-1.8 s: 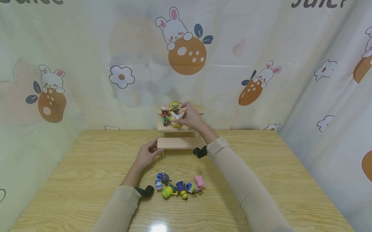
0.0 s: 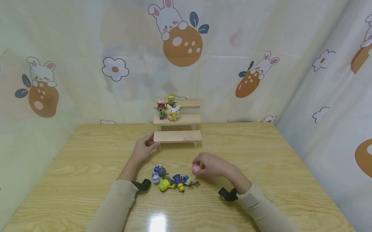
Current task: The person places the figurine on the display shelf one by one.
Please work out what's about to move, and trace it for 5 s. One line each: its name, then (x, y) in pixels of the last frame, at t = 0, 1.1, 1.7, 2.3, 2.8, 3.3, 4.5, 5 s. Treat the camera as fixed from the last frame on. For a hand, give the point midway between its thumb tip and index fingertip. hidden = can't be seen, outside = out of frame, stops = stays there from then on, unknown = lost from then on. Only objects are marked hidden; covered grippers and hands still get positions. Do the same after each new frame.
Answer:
pink figurine: (196, 169) (201, 167) (200, 164) (190, 107) (186, 100) (183, 100) stops
right hand: (199, 167) (203, 162) (204, 162) (193, 109) (189, 102) (187, 102) (189, 159) (196, 180)

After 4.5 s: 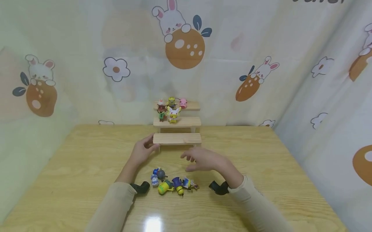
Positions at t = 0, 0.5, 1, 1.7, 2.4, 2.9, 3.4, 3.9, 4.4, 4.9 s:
beige and brown figurine with blue base: (189, 184) (188, 183) (189, 181) (197, 166) (198, 164) (200, 162) (200, 162) (200, 161) (200, 158) (202, 122)
right hand: (189, 161) (196, 182) (197, 179) (202, 165) (202, 161) (205, 162) (205, 163) (206, 161) (205, 157) (208, 120)

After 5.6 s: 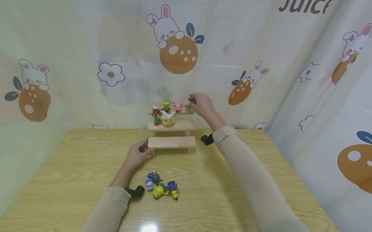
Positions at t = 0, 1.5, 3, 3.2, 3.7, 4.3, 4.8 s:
right hand: (195, 101) (193, 103) (183, 130) (180, 133) (153, 175) (155, 184) (155, 177)

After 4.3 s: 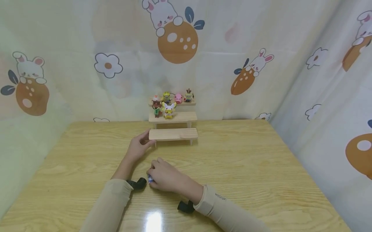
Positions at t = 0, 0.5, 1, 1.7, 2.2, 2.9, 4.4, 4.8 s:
small light blue figurine: (151, 180) (152, 172) (173, 139) (183, 129) (182, 114) (180, 112) stops
right hand: (157, 177) (157, 170) (177, 140) (185, 128) (186, 113) (184, 111) (170, 144) (161, 168)

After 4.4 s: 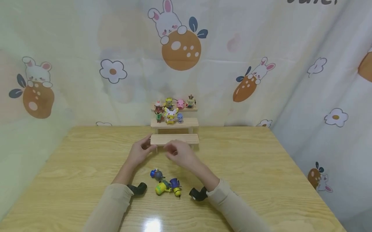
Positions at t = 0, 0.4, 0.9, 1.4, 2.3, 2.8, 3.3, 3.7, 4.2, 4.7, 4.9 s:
dark gray and blue figurine: (157, 175) (157, 175) (157, 177) (169, 156) (184, 142) (186, 142) (186, 144) (187, 142) (191, 119) stops
right hand: (172, 149) (161, 173) (162, 175) (174, 155) (187, 142) (187, 145) (190, 143) (190, 142) (196, 119) (196, 113) (196, 114)

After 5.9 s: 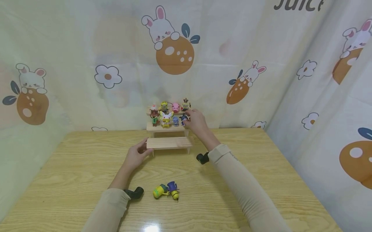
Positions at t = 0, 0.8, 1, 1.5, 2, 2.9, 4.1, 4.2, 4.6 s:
yellow and green minion figurine: (160, 191) (160, 191) (160, 191) (160, 191) (157, 193) (163, 176) (166, 158) (164, 153) (158, 137)
right hand: (191, 116) (181, 134) (175, 144) (164, 165) (164, 194) (167, 176) (171, 155) (169, 150) (164, 135)

